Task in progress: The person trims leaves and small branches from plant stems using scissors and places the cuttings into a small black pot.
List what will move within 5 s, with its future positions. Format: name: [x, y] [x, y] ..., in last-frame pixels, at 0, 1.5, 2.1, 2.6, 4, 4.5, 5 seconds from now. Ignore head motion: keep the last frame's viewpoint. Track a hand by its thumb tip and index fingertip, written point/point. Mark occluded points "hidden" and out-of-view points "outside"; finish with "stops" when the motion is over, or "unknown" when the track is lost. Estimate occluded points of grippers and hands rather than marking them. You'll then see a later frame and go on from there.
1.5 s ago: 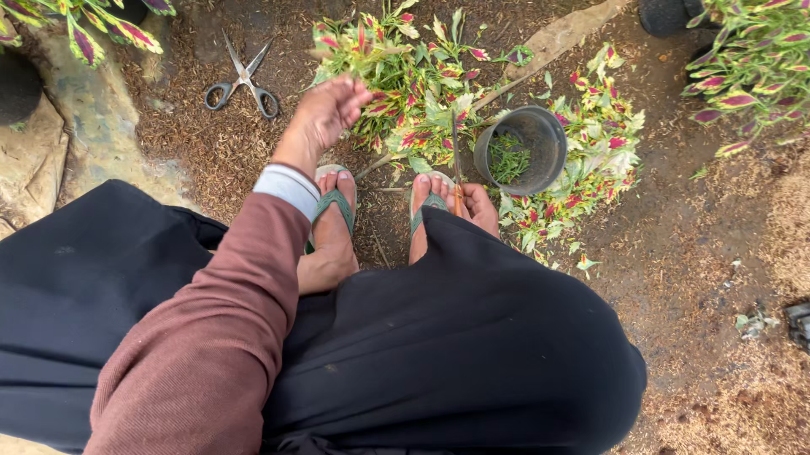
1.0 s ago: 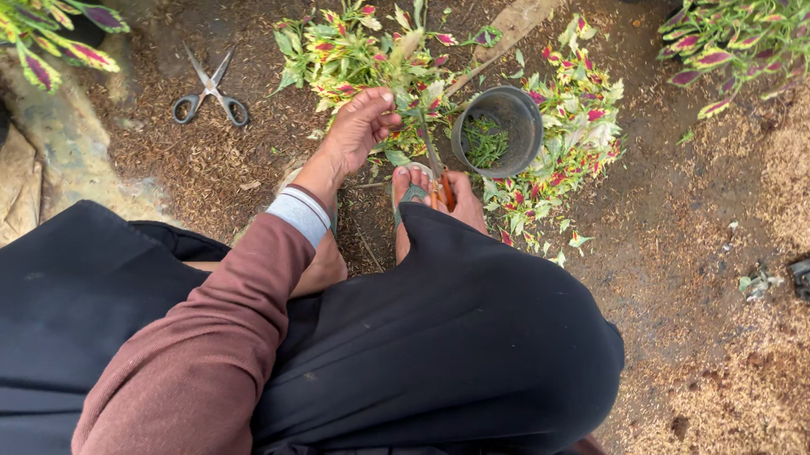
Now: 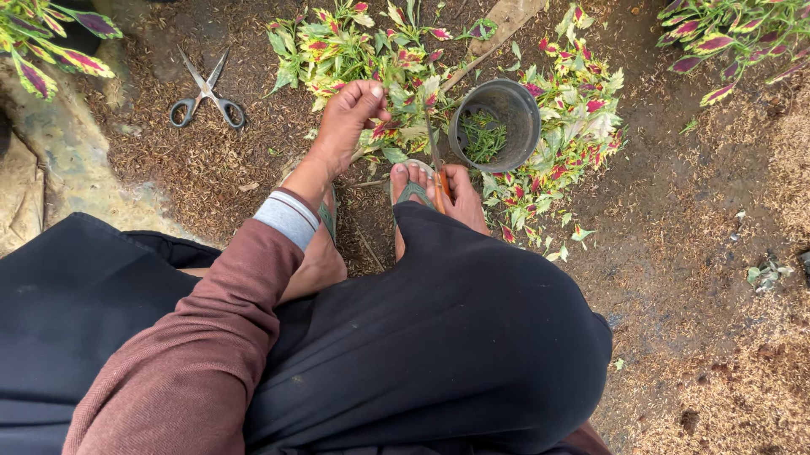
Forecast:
orange-handled scissors: [438, 167] [434, 176] [447, 184] [443, 152] [429, 169] [429, 163] [437, 158]
variegated leafy sprig: [408, 101] [477, 126] hidden hidden hidden hidden hidden
variegated leafy sprig: hidden hidden [309, 50] [372, 46] [401, 93] [412, 97] [404, 93]
left hand: [375, 89]/[382, 93] [462, 136]/[441, 156] [274, 51]/[299, 53] [373, 74]/[369, 90] [399, 115]/[397, 124] [405, 131]/[389, 134] [390, 104]/[375, 113]
right hand: [429, 184]/[437, 174] [424, 181]/[431, 183] [444, 199]/[449, 205] [435, 180]/[444, 160] [421, 191]/[430, 173] [422, 180]/[428, 166] [428, 179]/[440, 163]

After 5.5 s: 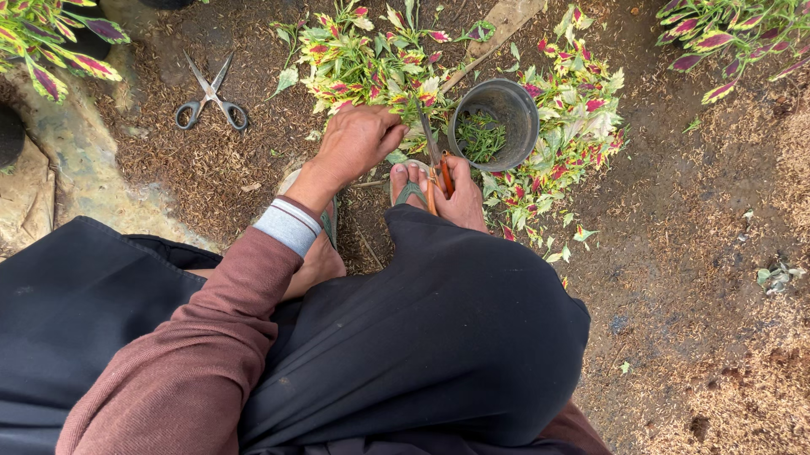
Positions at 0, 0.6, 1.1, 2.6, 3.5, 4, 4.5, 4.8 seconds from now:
orange-handled scissors: [437, 159] [445, 158] [433, 169] [435, 169] [436, 163] [441, 161] [439, 168] [450, 171]
variegated leafy sprig: [411, 106] [412, 101] [413, 100] [409, 102] [412, 112] [414, 118] [459, 118] hidden
left hand: [403, 130]/[394, 128] [396, 114]/[381, 123] [409, 124]/[412, 134] [404, 121]/[407, 136] [404, 127]/[395, 133] [401, 125]/[388, 129] [445, 121]/[433, 134] [321, 71]/[318, 70]
right hand: [424, 181]/[444, 164] [437, 176]/[447, 164] [425, 188]/[432, 170] [426, 186]/[432, 171] [425, 185]/[443, 164] [435, 180]/[444, 171] [432, 186]/[440, 184] [444, 196]/[453, 191]

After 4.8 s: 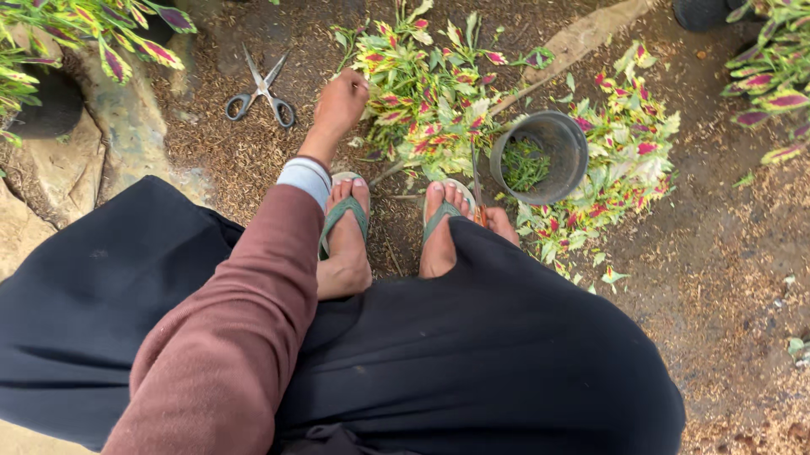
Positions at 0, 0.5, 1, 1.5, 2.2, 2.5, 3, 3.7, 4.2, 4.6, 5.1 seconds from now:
orange-handled scissors: [477, 196] [477, 199] [479, 191] [522, 150] [536, 181] [515, 187] [522, 186] [486, 192] [487, 184] [488, 183] [477, 190]
pale green leafy cutting: hidden hidden hidden hidden [407, 99] [461, 109] hidden hidden hidden hidden hidden
variegated leafy sprig: hidden hidden hidden hidden hidden hidden [408, 65] [465, 106] [483, 123] [466, 109] [470, 106]
left hand: [365, 85]/[362, 84] [390, 76]/[386, 79] [426, 102]/[403, 108] outside [407, 119]/[391, 104] [436, 101]/[443, 102] [398, 95]/[405, 83] [443, 105]/[441, 108] [461, 147]/[457, 150] [452, 129]/[448, 137] [451, 115]/[451, 122]
right hand: [469, 220]/[478, 216] [475, 223]/[482, 224] [473, 213]/[479, 210] [508, 174]/[521, 169] [523, 206]/[535, 201] [504, 206]/[514, 201] [507, 211]/[519, 205] [475, 212]/[490, 197] [476, 204]/[484, 192] [481, 202]/[485, 194] [471, 214]/[476, 201]

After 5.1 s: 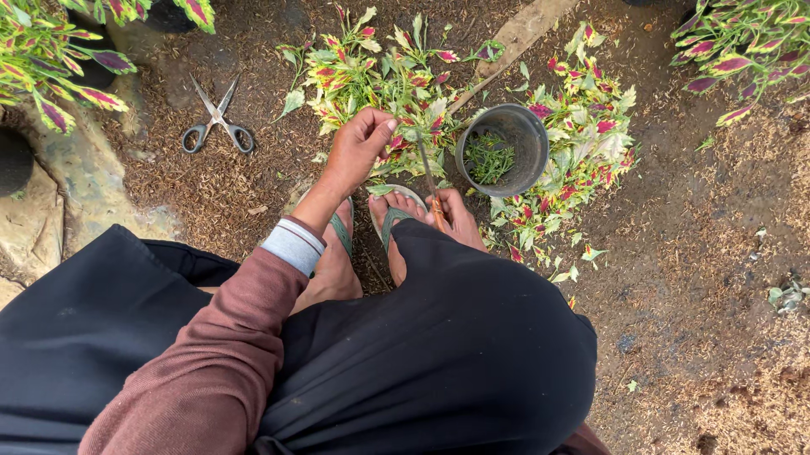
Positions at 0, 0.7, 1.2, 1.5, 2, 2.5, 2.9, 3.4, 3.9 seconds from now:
variegated leafy sprig: [410, 111] [417, 130] [404, 135] [390, 133] [399, 139] [387, 134] [398, 145] [400, 143] [390, 140]
left hand: [394, 123]/[395, 128] [395, 148]/[397, 148] [383, 143]/[384, 146] [377, 134]/[376, 142] [388, 149]/[377, 157] [372, 134]/[363, 145] [386, 145]/[375, 152] [386, 144]/[375, 148] [376, 138]/[369, 145]
right hand: [427, 213]/[433, 200] [430, 208]/[431, 198] [429, 203]/[429, 199] [421, 210]/[440, 189] [419, 203]/[443, 183] [422, 209]/[446, 185] [420, 205]/[446, 180] [423, 204]/[444, 182] [416, 211]/[437, 187]

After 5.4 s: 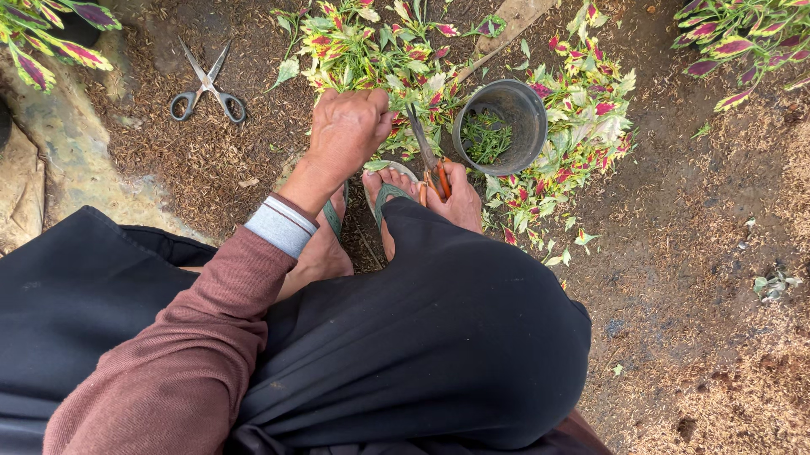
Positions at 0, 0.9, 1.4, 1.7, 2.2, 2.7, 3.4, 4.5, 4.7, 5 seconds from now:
orange-handled scissors: [429, 159] [427, 163] [434, 173] [447, 172] [449, 175] [418, 166] [425, 167] [451, 172] [458, 177] [464, 175]
pale green leafy sprig: hidden hidden hidden hidden [355, 91] [411, 98] [413, 112] hidden hidden hidden
left hand: [390, 115]/[376, 115] [377, 103]/[368, 105] [424, 108]/[412, 92] [336, 103]/[330, 100] [346, 93]/[342, 100] [393, 111]/[388, 113] [390, 122]/[385, 121] [338, 68]/[340, 60] [294, 53]/[290, 48] [290, 41]/[283, 39]
right hand: [421, 187]/[443, 170] [420, 190]/[442, 169] [423, 195]/[444, 180] [436, 200]/[456, 189] [439, 200]/[456, 188] [413, 194]/[429, 175] [419, 189]/[424, 177] [447, 194]/[450, 191] [454, 200]/[458, 195] [460, 197]/[465, 192]

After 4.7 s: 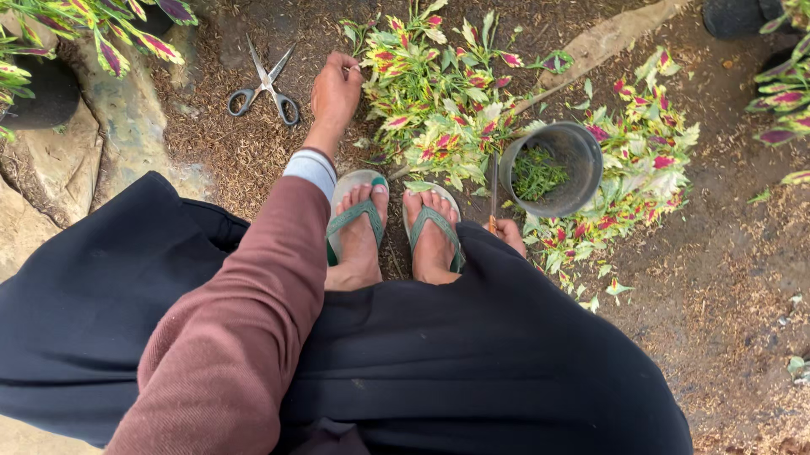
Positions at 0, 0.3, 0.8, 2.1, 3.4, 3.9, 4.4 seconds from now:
orange-handled scissors: [494, 210] [500, 209] [482, 194] [471, 190] [475, 196] stops
thin green stem with small leaves: [354, 35] [359, 31] [376, 48] [453, 133] [471, 153] [466, 149] [459, 146]
left hand: [356, 70]/[352, 65] [352, 57]/[346, 54] [392, 56]/[389, 59] [437, 133]/[429, 130] [448, 146]/[446, 145] [442, 143]/[439, 139] [433, 139]/[431, 132]
right hand: [486, 232]/[491, 227] [494, 230]/[498, 226] [470, 217]/[481, 207] [458, 216]/[482, 196] [471, 218]/[469, 210] stops

